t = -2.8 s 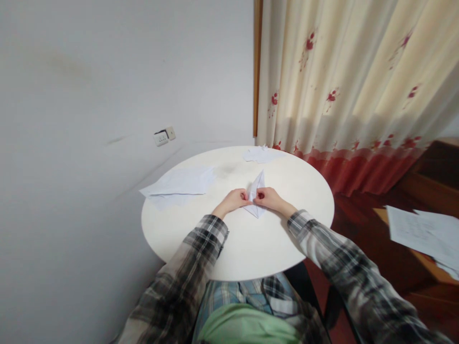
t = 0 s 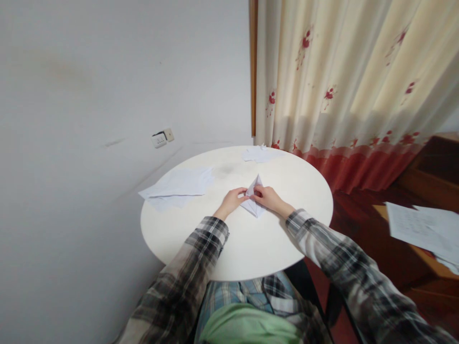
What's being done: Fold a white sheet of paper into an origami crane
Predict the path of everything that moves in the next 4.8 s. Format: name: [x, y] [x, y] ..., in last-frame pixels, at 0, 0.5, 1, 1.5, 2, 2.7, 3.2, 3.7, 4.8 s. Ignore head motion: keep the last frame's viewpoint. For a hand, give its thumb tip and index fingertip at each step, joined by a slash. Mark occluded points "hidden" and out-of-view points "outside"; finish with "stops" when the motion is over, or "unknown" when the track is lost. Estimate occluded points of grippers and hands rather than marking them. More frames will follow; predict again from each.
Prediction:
left hand: [249, 197]/[250, 192] [250, 200]/[251, 195] [250, 199]/[250, 195] [251, 200]/[251, 194] [250, 196]/[250, 195] [252, 200]/[253, 199] [252, 201]/[254, 198] [256, 207]/[255, 199] [254, 206]/[247, 199]

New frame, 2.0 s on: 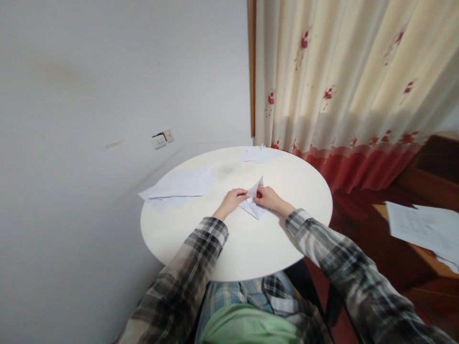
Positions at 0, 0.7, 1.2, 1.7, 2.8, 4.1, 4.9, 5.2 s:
left hand: [249, 196]/[249, 195] [252, 201]/[253, 200] [252, 201]/[253, 198] [256, 208]/[254, 199] [254, 206]/[247, 200] [246, 198]/[245, 199] stops

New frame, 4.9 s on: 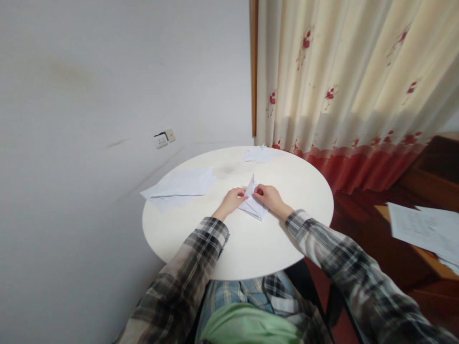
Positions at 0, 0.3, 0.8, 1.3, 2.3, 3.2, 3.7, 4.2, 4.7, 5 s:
left hand: [248, 198]/[247, 198] [247, 198]/[246, 199] [248, 199]/[247, 200] [251, 197]/[250, 200] [253, 195]/[252, 193] [251, 196]/[255, 192] stops
right hand: [254, 195]/[256, 194] [256, 194]/[255, 191] [252, 198]/[252, 197] [254, 197]/[254, 196] [254, 195]/[253, 182] stops

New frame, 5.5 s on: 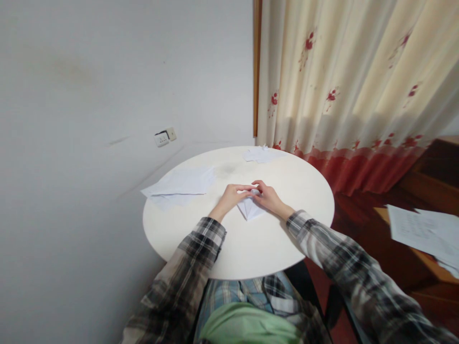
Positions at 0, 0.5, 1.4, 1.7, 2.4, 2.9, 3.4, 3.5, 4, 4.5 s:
right hand: [254, 196]/[252, 185] [255, 196]/[252, 185] [253, 197]/[250, 186] [253, 197]/[250, 187] [254, 198]/[253, 186] [252, 202]/[251, 190] [252, 200]/[250, 189] [252, 196]/[250, 189] [252, 188]/[252, 190] [257, 185]/[254, 189]

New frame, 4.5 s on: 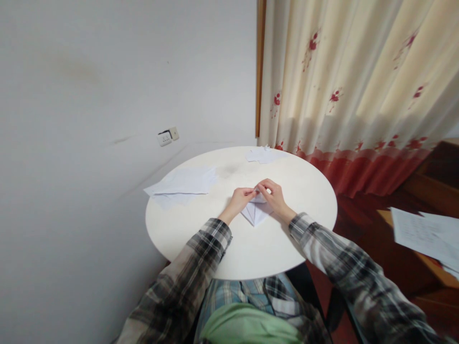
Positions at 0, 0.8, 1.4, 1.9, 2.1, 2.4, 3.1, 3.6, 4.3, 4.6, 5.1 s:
folded white origami paper: [255, 208] [258, 207] [252, 206] [257, 201] [257, 202] [257, 203] [256, 197] [253, 196] stops
left hand: [259, 193]/[260, 195] [258, 195]/[257, 197] [249, 195]/[249, 187] [253, 199]/[256, 197] [255, 201]/[258, 197] [255, 202]/[257, 194] [253, 202]/[257, 195] [257, 203]/[257, 194] [261, 210]/[260, 198] [258, 207]/[260, 203] [258, 208]/[260, 205]
right hand: [259, 185]/[256, 190] [260, 185]/[259, 186] [255, 195]/[255, 186] [261, 194]/[261, 185] stops

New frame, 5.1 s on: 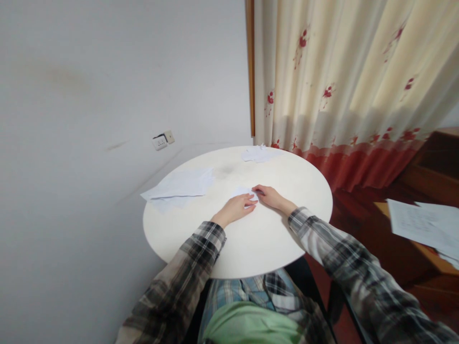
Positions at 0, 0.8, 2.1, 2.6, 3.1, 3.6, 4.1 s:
left hand: [254, 206]/[257, 203] [255, 205]/[257, 202] [261, 211]/[257, 199] [261, 211]/[257, 200] [261, 209]/[258, 195] [255, 204]/[248, 192] [252, 202]/[249, 194]

